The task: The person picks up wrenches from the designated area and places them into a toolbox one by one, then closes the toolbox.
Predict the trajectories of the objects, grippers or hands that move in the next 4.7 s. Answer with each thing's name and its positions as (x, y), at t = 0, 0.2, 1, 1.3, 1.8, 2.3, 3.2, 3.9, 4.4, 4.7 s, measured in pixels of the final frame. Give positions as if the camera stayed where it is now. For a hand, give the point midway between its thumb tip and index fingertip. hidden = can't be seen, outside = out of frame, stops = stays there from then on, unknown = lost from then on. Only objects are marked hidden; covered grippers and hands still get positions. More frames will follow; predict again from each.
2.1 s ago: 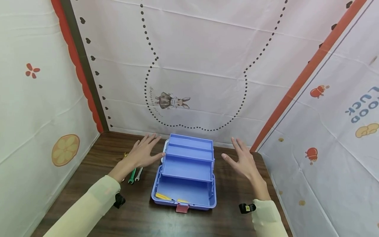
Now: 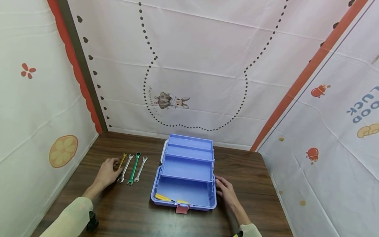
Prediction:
gold wrench: (121, 163) (122, 162) (123, 160) (122, 160) (122, 160) (121, 160) (128, 156) (138, 156) (148, 154) (152, 156)
left hand: (117, 165) (117, 166) (116, 166) (116, 166) (114, 166) (114, 164) (123, 159) (133, 160) (142, 159) (148, 161)

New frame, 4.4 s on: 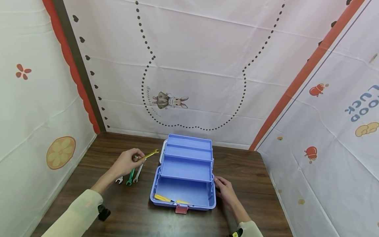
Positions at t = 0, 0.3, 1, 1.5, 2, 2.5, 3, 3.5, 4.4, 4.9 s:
gold wrench: (146, 156) (151, 158) (167, 160) (175, 165) (180, 168) (185, 171) (186, 173) (186, 174) stops
left hand: (141, 160) (147, 161) (161, 164) (169, 167) (175, 170) (181, 173) (183, 175) (183, 174) (180, 171) (173, 167)

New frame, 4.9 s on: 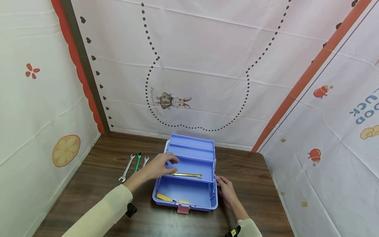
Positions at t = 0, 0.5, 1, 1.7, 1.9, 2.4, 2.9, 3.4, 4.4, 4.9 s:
left hand: (175, 167) (164, 161) (151, 155) (133, 155) (131, 156) (126, 160) (124, 163) (124, 164) (122, 165) (122, 166)

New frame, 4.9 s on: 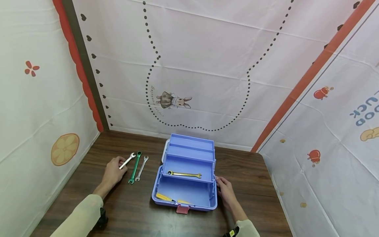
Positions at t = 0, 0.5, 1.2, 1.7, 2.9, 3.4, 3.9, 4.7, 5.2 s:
large silver wrench: (126, 163) (126, 160) (141, 160) (155, 159) (182, 165) (186, 169) (187, 171) (187, 171) (184, 170)
left hand: (121, 165) (121, 162) (136, 162) (151, 162) (179, 168) (184, 171) (185, 173) (185, 172) (181, 169)

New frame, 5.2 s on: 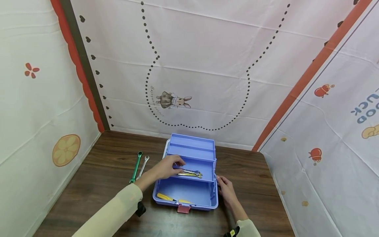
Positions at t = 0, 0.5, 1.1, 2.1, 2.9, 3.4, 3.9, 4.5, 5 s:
left hand: (182, 169) (168, 159) (148, 151) (133, 156) (134, 162) stops

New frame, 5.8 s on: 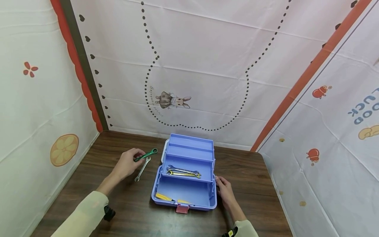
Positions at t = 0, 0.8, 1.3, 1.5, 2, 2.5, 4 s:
green wrench: (144, 156) (167, 155) (179, 161) (183, 163) (193, 169) (194, 172) (193, 175)
left hand: (141, 159) (164, 157) (175, 164) (180, 166) (191, 171) (193, 175) (188, 168)

